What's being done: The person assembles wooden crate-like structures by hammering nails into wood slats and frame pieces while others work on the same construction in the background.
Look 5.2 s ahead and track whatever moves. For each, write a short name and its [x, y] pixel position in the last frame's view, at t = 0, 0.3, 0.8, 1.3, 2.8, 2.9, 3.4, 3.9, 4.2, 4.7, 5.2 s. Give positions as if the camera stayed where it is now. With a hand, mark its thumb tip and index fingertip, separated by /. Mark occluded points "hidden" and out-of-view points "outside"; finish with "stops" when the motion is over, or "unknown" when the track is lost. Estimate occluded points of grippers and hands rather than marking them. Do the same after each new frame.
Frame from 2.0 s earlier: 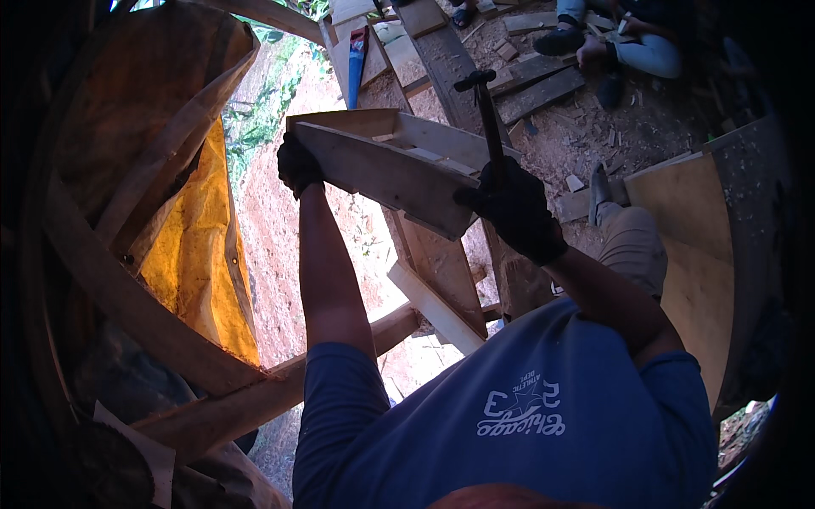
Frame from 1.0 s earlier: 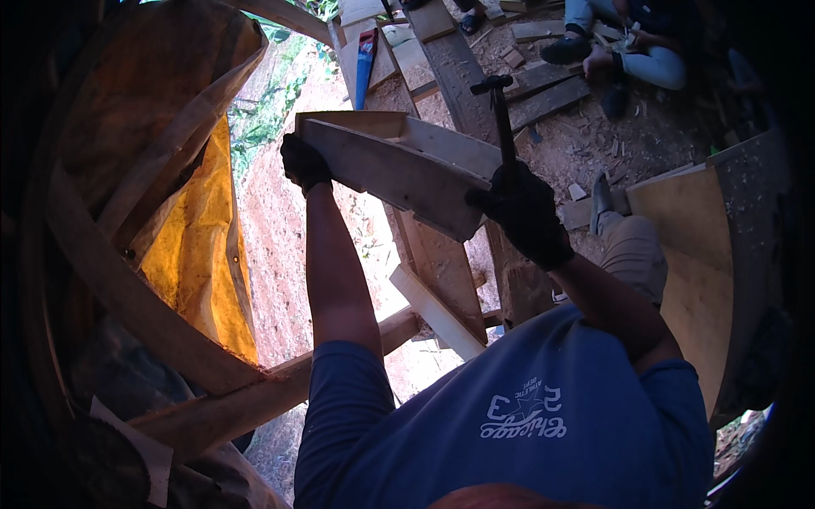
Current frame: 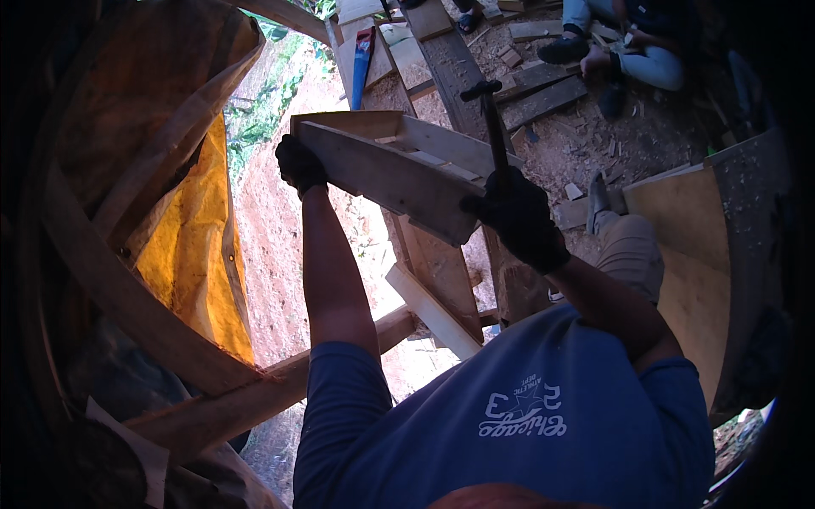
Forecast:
slatted wooden crate: [405, 171] [407, 174] [414, 176] [444, 164] [448, 209] [444, 214] [435, 228] [424, 245] [431, 230] [438, 228] [438, 228]
ball-peen hammer: [494, 132] [485, 144] [489, 215] [610, 134] [468, 68] [449, 78] [416, 130] [429, 243] [441, 228] stops
black plastic bag: hidden hidden [759, 392] [759, 392] [759, 392] [759, 392] [759, 392] [759, 392] [759, 392] [762, 369] [763, 350]
left hand: [289, 138]/[296, 143] [294, 133]/[293, 148] [334, 136]/[294, 140] [397, 174]/[321, 134] [382, 287]/[346, 282] [380, 287]/[352, 284] [383, 296]/[332, 292] [370, 305]/[325, 298] [345, 299]/[316, 291] [294, 339]/[257, 326] [331, 356]/[302, 309]
right hand: [467, 208]/[479, 200] [465, 216]/[478, 214] [492, 285]/[498, 277] [594, 161]/[589, 153] [490, 107]/[500, 105] [468, 117]/[487, 115] [461, 158]/[482, 150] [477, 233]/[450, 212] [539, 260]/[548, 220] unknown

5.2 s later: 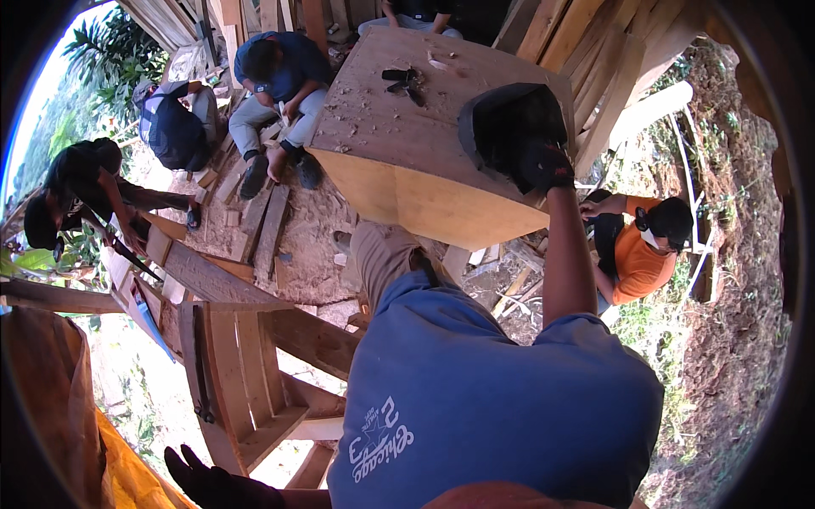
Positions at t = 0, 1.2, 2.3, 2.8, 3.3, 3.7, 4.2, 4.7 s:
ball-peen hammer: [200, 366] [200, 366] [200, 366] [200, 366] [200, 366] [203, 373] [201, 401] [200, 425]
black plastic bag: [509, 130] [513, 120] [514, 125] [457, 211] hidden hidden hidden hidden
left hand: [189, 464]/[163, 449] [217, 441]/[203, 415] [266, 408]/[245, 388] [325, 371]/[303, 352] [298, 441]/[290, 435] [298, 507]/[292, 497] [308, 475]/[303, 470] [295, 453]/[286, 461]
right hand: [521, 146]/[523, 142] [531, 120]/[534, 115] [548, 121]/[554, 111] [335, 315]/[315, 300] [287, 423]/[270, 420] [209, 362]/[196, 366] [189, 362]/[179, 359] [204, 425]/[198, 420]

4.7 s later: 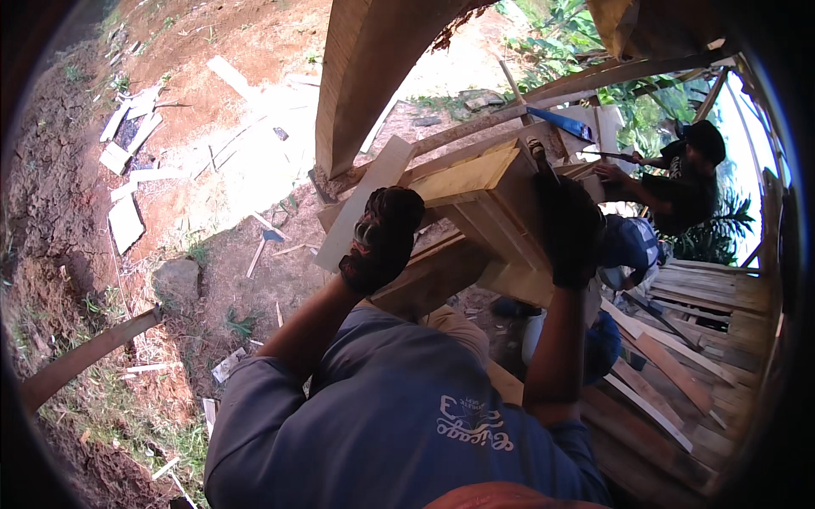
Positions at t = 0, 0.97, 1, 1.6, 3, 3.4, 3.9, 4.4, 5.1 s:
slatted wooden crate: [503, 216] [503, 216] [503, 216] [503, 216] [503, 216] [496, 221] [498, 257] [492, 255] [489, 258]
ball-peen hammer: [545, 176] [546, 183] [546, 183] [541, 186] [561, 194] [548, 199] [537, 189] [540, 192] [545, 205]
left hand: [414, 221]/[416, 200] [487, 214]/[495, 169] [487, 215]/[495, 169] [483, 215]/[493, 172] [478, 202]/[479, 151] [408, 172]/[423, 162] [419, 135]/[427, 111] [487, 140]/[487, 136] [485, 193]/[486, 185]
right hand: [545, 187]/[551, 184] [542, 196]/[546, 186] [541, 197]/[545, 186] [541, 205]/[537, 188] [532, 213]/[558, 182] [543, 209]/[560, 191] [535, 202]/[560, 189] [535, 205]/[566, 187] [536, 219]/[572, 189]

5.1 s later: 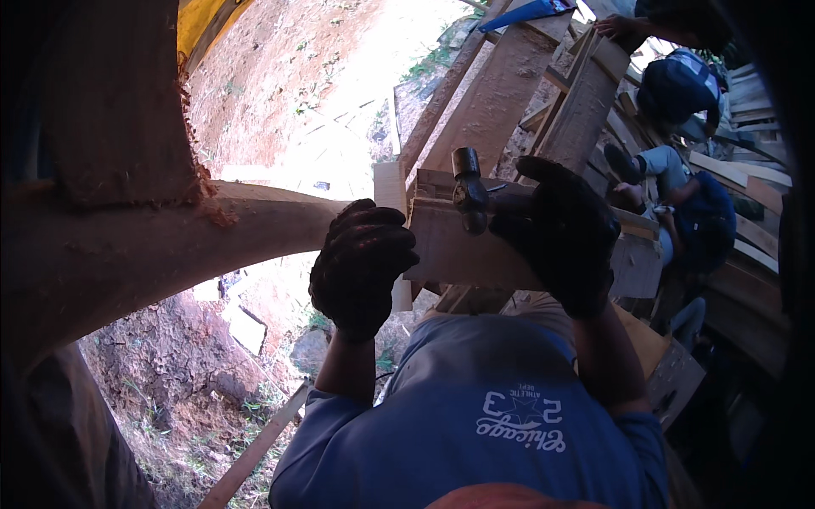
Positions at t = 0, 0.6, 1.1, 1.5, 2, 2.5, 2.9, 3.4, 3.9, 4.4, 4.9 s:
ball-peen hammer: [503, 200] [507, 217] [506, 217] [505, 214] [501, 214] [501, 215] [501, 214] [499, 210] [498, 194] [490, 185] [489, 175]
small metal nail: [495, 188] [509, 208] [507, 207] [501, 203] [492, 201] [491, 201] [490, 201] [488, 197] [484, 180] [477, 171] hidden
left hand: [413, 250]/[406, 244] [391, 213]/[395, 221] [409, 222]/[404, 216] [401, 213]/[400, 219] [388, 213]/[391, 220] [390, 217]/[394, 220] [392, 220]/[395, 214] [408, 218]/[403, 208] [432, 215]/[430, 195] [427, 203]/[435, 183] [408, 183]/[423, 170]
right hand: [502, 222]/[519, 164] [502, 233]/[526, 175] [501, 235]/[529, 168] [499, 236]/[523, 169] [496, 238]/[527, 165] [497, 239]/[527, 166] [495, 239]/[526, 167] [498, 234]/[517, 172] [496, 216]/[509, 178] [494, 207]/[514, 172] [499, 196]/[490, 180]

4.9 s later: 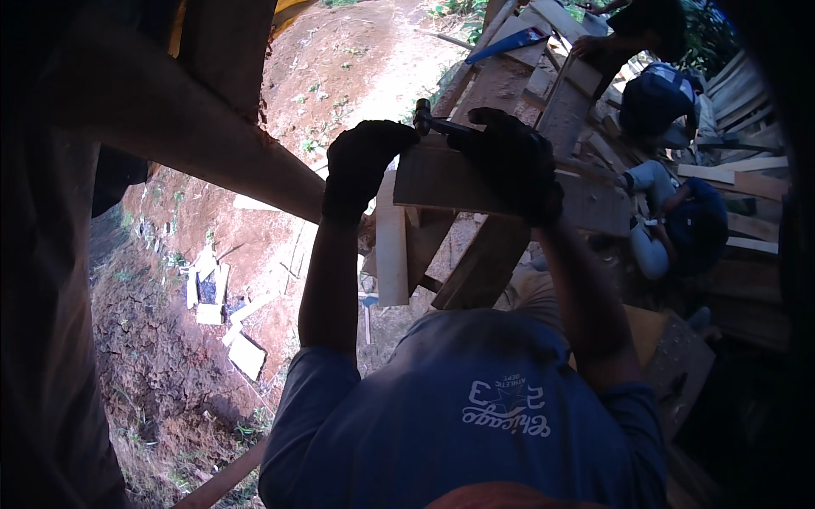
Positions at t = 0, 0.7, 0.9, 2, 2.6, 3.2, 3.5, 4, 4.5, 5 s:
slatted wooden crate: [497, 188] [493, 188] [491, 188] [468, 185] [468, 185] [468, 185] [468, 185] [487, 180] stops
ball-peen hammer: [455, 130] [455, 127] [454, 126] [452, 138] [451, 123] [451, 131] [460, 124] [492, 133] [481, 104] [453, 124]
left hand: [399, 147]/[409, 135] [401, 146]/[412, 138] [401, 148]/[411, 138] [422, 145]/[422, 136] [421, 146]/[422, 137] [421, 146]/[421, 137] [421, 151]/[421, 139] [425, 147]/[424, 129] [412, 151]/[424, 133] [420, 147]/[425, 135]
right hand: [464, 146]/[456, 133] [464, 144]/[454, 127] [458, 142]/[467, 115] [495, 158]/[464, 135] [499, 150]/[472, 120] [496, 163]/[469, 134] [504, 161]/[478, 131] [512, 192]/[502, 170] [525, 177]/[508, 136] [510, 178]/[489, 141]

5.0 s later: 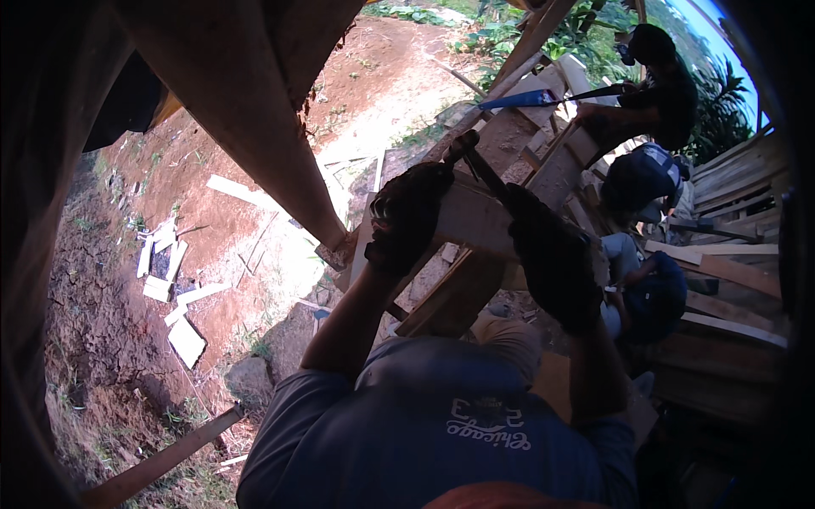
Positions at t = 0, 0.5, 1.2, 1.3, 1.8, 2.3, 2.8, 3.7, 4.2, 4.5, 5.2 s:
ball-peen hammer: [486, 174] [490, 172] [550, 152] [485, 190] [549, 162] [529, 160] [480, 192] [479, 192] [508, 182] [521, 166] [563, 144]
left hand: [440, 184]/[448, 173] [435, 191]/[445, 175] [436, 192]/[448, 180] [437, 192]/[449, 180] [435, 193]/[449, 179] [435, 193]/[448, 178] [437, 189]/[448, 177] [436, 188]/[443, 178] [465, 198]/[443, 158] [459, 191]/[440, 154] [454, 206]/[419, 174]
right hand: [522, 235]/[514, 199] [528, 237]/[518, 208] [530, 236]/[530, 198] [526, 238]/[523, 202] [530, 239]/[525, 203] [535, 245]/[532, 213] [528, 245]/[526, 213] [520, 247]/[523, 212] [520, 246]/[519, 214] [527, 236]/[526, 202] [540, 231]/[544, 196]

